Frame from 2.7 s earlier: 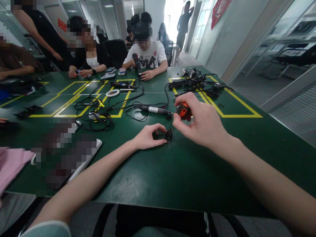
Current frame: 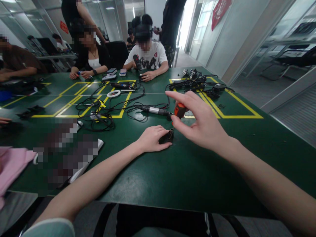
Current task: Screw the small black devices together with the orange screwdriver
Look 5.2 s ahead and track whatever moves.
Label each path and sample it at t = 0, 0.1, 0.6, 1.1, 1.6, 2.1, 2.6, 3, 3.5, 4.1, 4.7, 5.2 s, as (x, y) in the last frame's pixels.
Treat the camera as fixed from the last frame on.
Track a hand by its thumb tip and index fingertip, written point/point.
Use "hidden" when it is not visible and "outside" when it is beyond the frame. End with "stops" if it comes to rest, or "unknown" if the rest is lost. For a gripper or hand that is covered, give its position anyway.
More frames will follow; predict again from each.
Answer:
right hand: (174, 116)/(163, 96) (174, 117)/(165, 95) (169, 115)/(166, 107) (171, 114)/(167, 108) (170, 112)/(167, 108) (171, 112)/(172, 111) (169, 115)/(171, 111) (169, 117)/(171, 109) (175, 117)/(171, 106) (173, 117)/(169, 111) (171, 112)/(171, 109) (168, 117)/(169, 109)

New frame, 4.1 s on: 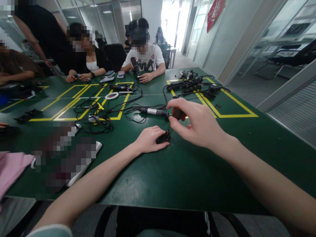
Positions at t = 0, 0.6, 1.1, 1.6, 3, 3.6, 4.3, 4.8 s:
orange and black screwdriver: (176, 116) (178, 116) (175, 117) (173, 121) (176, 117) (178, 112) (183, 112) (181, 115)
right hand: (170, 117)/(166, 112) (168, 113)/(168, 110) (165, 118)/(166, 110) (166, 118)/(162, 112) (179, 103)/(172, 119) (180, 95)/(175, 116) (187, 89)/(178, 115) (183, 93)/(178, 122)

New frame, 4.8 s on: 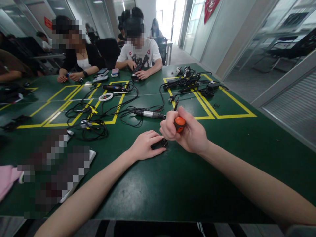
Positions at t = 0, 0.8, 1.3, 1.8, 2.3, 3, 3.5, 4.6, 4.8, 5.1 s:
left hand: (165, 150)/(165, 142) (165, 149)/(166, 134) (166, 149)/(166, 140) stops
right hand: (179, 103)/(174, 133) (180, 108)/(176, 125) (176, 111)/(170, 127) (176, 112)/(172, 123) (180, 109)/(172, 123) (178, 106)/(171, 129) (178, 107)/(172, 126) (177, 108)/(173, 135) (180, 104)/(175, 138) (178, 110)/(174, 132)

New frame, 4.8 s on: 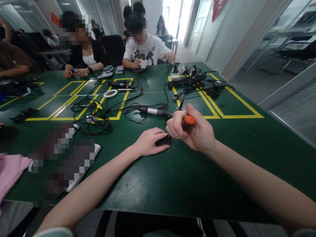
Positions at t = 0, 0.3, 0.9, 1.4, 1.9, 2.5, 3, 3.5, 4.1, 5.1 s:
right hand: (188, 99)/(182, 133) (187, 105)/(181, 127) (187, 100)/(179, 128) (187, 104)/(179, 127) (187, 108)/(178, 127) (187, 102)/(179, 127) (187, 102)/(180, 127) (188, 102)/(183, 128) (189, 98)/(182, 128) (189, 100)/(178, 127)

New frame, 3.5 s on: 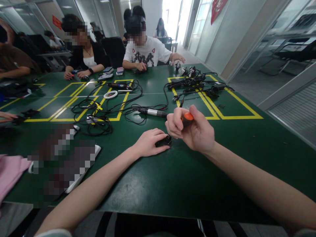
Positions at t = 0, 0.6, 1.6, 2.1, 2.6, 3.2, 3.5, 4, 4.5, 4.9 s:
orange and black screwdriver: (184, 122) (183, 122) (181, 121) (183, 125) (182, 122) (185, 124) (181, 122) (182, 122) (179, 126) (173, 133)
left hand: (169, 148)/(170, 140) (170, 148)/(169, 140) (170, 148)/(169, 141) (170, 148)/(169, 141) (170, 148)/(169, 141) (170, 148)/(170, 141) (170, 148)/(169, 141) (170, 148)/(170, 141) (168, 145)/(165, 141) (163, 146)/(161, 144)
right hand: (188, 103)/(183, 129) (188, 100)/(182, 129) (189, 101)/(177, 128) (190, 101)/(180, 133) (196, 99)/(180, 129) (198, 99)/(184, 129) (190, 99)/(178, 127) (189, 102)/(178, 130) (167, 131)/(167, 128) (169, 142)/(166, 138)

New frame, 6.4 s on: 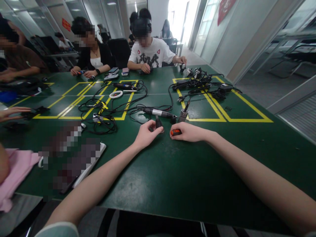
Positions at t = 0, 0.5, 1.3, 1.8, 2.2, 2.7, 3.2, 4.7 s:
orange and black screwdriver: (177, 132) (178, 139) (190, 118) (183, 119) (183, 119) (179, 124) (180, 119) (179, 120)
small black device: (158, 125) (162, 132) (165, 137) stops
left hand: (163, 128)/(159, 130) (167, 138)/(163, 133) (171, 145)/(166, 138) (169, 144)/(167, 139) (171, 145)/(167, 139) (171, 145)/(168, 138) (169, 146)/(170, 136) (164, 142)/(170, 136)
right hand: (171, 139)/(172, 139) (174, 147)/(178, 147) (190, 107)/(181, 113) (177, 116)/(173, 117) (179, 117)/(175, 110) (173, 122)/(168, 118) (171, 117)/(166, 102) (174, 117)/(170, 113)

